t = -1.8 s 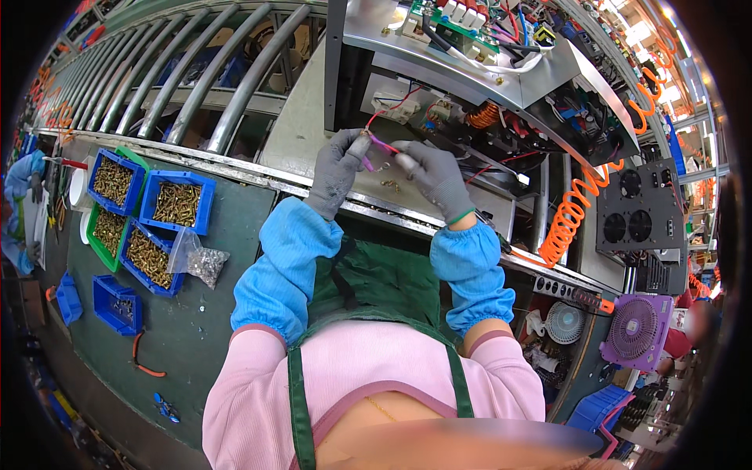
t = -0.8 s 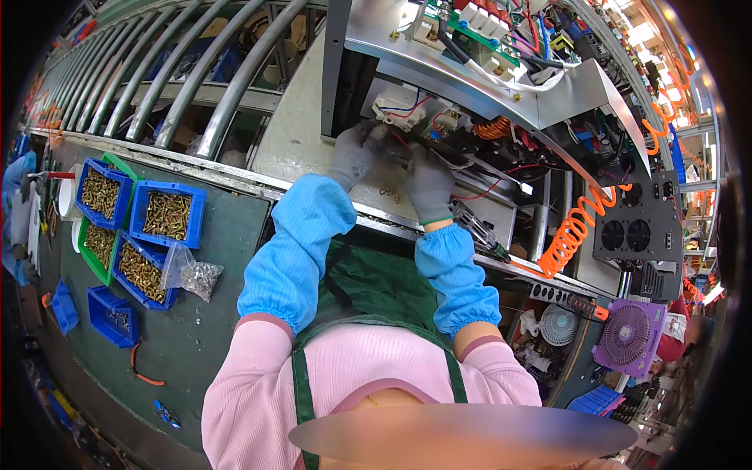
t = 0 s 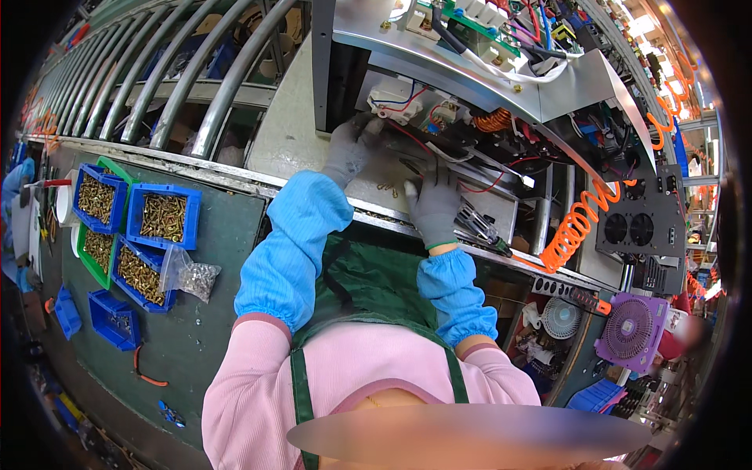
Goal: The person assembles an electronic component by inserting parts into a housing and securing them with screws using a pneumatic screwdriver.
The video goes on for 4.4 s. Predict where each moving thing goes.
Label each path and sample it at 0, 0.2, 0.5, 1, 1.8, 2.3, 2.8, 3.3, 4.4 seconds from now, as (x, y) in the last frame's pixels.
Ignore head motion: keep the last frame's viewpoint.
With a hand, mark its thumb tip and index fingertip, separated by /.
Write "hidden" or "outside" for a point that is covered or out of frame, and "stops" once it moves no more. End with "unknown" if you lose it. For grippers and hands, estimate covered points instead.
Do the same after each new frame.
pneumatic screwdriver: (474, 221) (474, 221) (474, 221) (474, 221) (474, 221) (474, 221) (474, 221) (457, 210) (395, 231)
right hand: (408, 183)/(428, 163) (433, 181)/(448, 168) (462, 186)/(467, 179) (476, 172)/(480, 170) (386, 116)/(394, 108) (390, 117)/(401, 112) (402, 127)/(411, 113) (462, 228)/(472, 205) (388, 244)/(410, 193)

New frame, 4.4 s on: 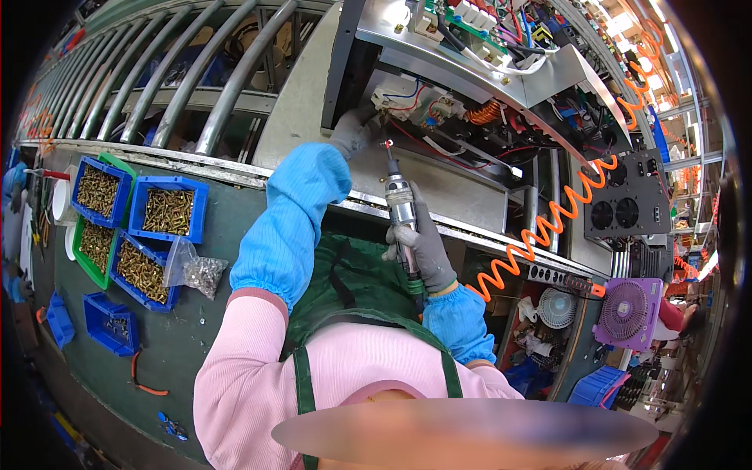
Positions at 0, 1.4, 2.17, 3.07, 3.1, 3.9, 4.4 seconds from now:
pneumatic screwdriver: (402, 217) (363, 215) (369, 211) (377, 212) (377, 213) (429, 253) (436, 254)
left hand: (379, 119)/(385, 113) (379, 115)/(386, 111) (384, 118)/(389, 116) (384, 120)/(388, 114) (384, 119)/(388, 113) (390, 137)/(389, 130) (383, 181)/(379, 169)
right hand: (397, 228)/(412, 184) (368, 216)/(378, 186) (374, 211)/(375, 187) (377, 211)/(383, 186) (376, 211)/(382, 186) (440, 261)/(429, 226) (447, 262)/(430, 230)

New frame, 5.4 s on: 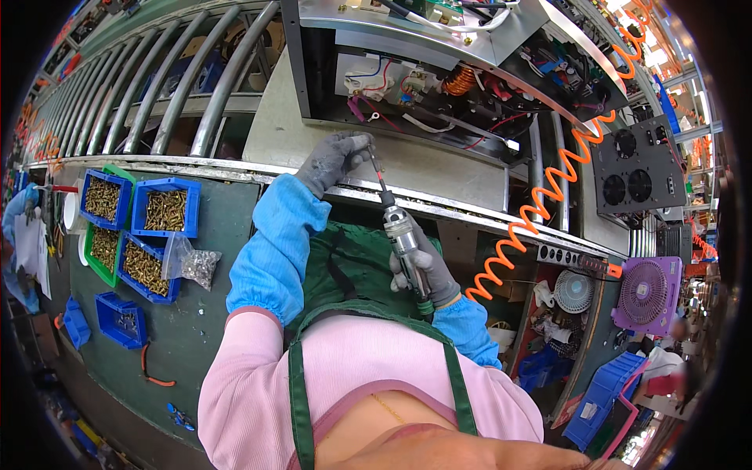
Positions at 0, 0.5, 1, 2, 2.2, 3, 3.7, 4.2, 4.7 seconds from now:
pneumatic screwdriver: (403, 239) (412, 228) (425, 225) (428, 229) (430, 228) (427, 232) (433, 234) (431, 234) (442, 235)
red wires with pink-sleeved ring terminals: (360, 110) (358, 104) (380, 104) (395, 114) stops
brass screw: (370, 150) (386, 122) (406, 118) (409, 122) (414, 123) (411, 129) (421, 134) (416, 136) (432, 138)
left hand: (361, 139)/(367, 142) (365, 122)/(365, 112) (390, 110)/(379, 99) (408, 59)/(413, 60) (399, 72)/(403, 62) (399, 81)/(394, 85) (397, 76)/(386, 77) (401, 64)/(386, 56) (385, 66)/(383, 63)
right hand: (414, 257)/(399, 217) (424, 245)/(413, 204) (436, 245)/(427, 203) (447, 253)/(429, 209) (449, 251)/(433, 208) (445, 253)/(430, 213) (449, 254)/(434, 215) (447, 252)/(429, 217) (458, 254)/(439, 217)

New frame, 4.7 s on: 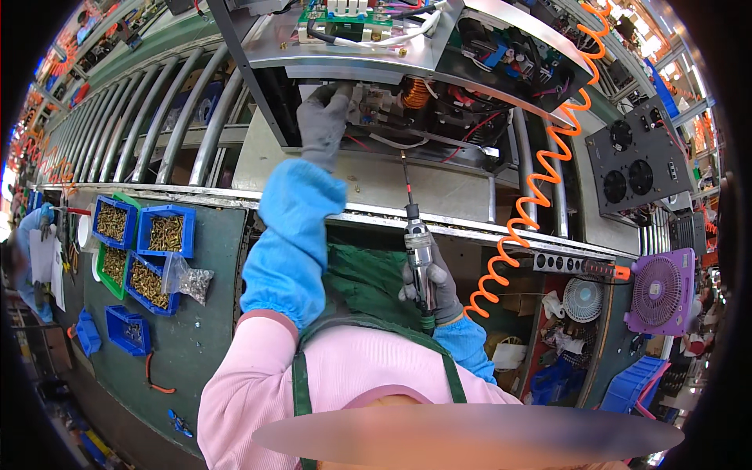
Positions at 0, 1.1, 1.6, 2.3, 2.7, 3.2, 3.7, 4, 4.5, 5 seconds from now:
pneumatic screwdriver: (419, 250) (413, 250) (410, 251) (386, 235) (377, 223) (377, 218) (376, 214) (368, 216) (365, 216) (359, 217)
red wires with pink-sleeved ring terminals: (354, 140) (354, 140) (344, 133) (334, 125) (338, 128) (339, 130) (340, 131) (338, 131) (331, 133) (325, 132)
brass screw: (403, 154) (392, 156) (388, 160) (355, 137) (349, 131) (347, 130) (341, 129) hidden hidden hidden
left hand: (348, 90)/(349, 87) (390, 87)/(378, 79) (358, 109)/(356, 108) (337, 124)/(330, 118) (337, 122)/(331, 120) unknown
right hand: (434, 268)/(419, 233) (426, 267)/(413, 234) (424, 268)/(411, 234) (397, 250)/(389, 215) (384, 235)/(381, 201) (382, 232)/(380, 194) (374, 226)/(377, 194) (365, 226)/(372, 192) (375, 204)/(365, 192) (361, 209)/(370, 186)

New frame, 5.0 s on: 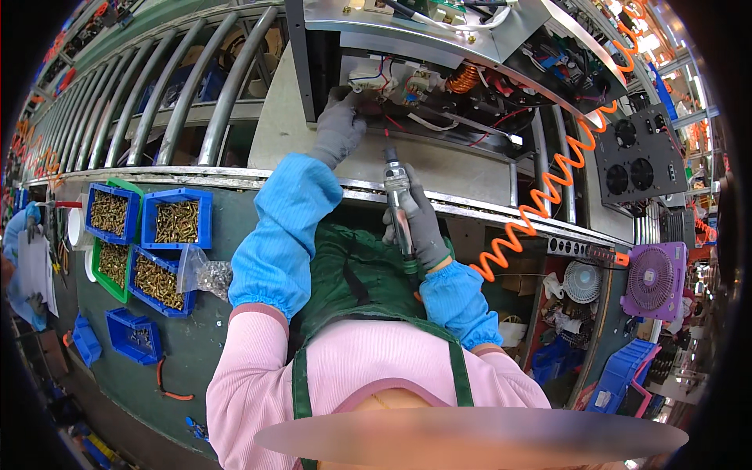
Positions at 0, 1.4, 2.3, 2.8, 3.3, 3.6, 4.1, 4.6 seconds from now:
pneumatic screwdriver: (398, 200) (385, 199) (396, 201) (395, 200) (393, 199) (401, 205) (423, 235) (427, 237)
red wires with pink-sleeved ring terminals: (375, 110) (393, 115) (386, 110) (382, 109) (383, 108) (376, 108) stops
left hand: (358, 118)/(370, 91) (376, 119)/(380, 94) (386, 108)/(363, 89) (381, 107)/(361, 88) (380, 104)/(362, 91) (359, 111)/(351, 107) (369, 156)/(369, 146) (390, 139)/(396, 145)
right hand: (404, 192)/(408, 169) (384, 201)/(396, 167) (399, 200)/(405, 172) unknown

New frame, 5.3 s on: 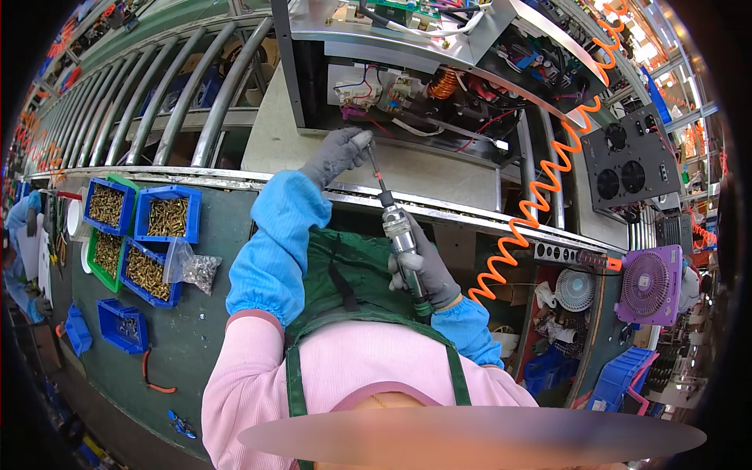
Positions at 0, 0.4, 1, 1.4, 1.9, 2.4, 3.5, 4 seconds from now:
pneumatic screwdriver: (401, 241) (401, 237) (453, 234) (433, 236) (420, 237) (426, 241) (396, 228) (407, 225)
brass screw: (368, 143) (372, 135) (450, 112) (409, 114) (381, 118) (387, 114) (353, 108) (376, 102)
black cable with white sleeve: hidden hidden hidden (433, 85) (433, 85) (428, 147) (349, 88) (381, 104)
left hand: (371, 132)/(371, 149) (371, 125)/(381, 138) (434, 89)/(422, 74) (427, 122)/(419, 125) (396, 127)/(395, 110) (431, 123)/(432, 113) (361, 100)/(359, 95) (319, 97)/(328, 99)
right hand: (401, 264)/(403, 215) (400, 260)/(403, 211) (466, 264)/(446, 207) (446, 270)/(427, 207) (434, 273)/(412, 207) (442, 280)/(414, 208) (419, 263)/(391, 200) (427, 257)/(402, 203)

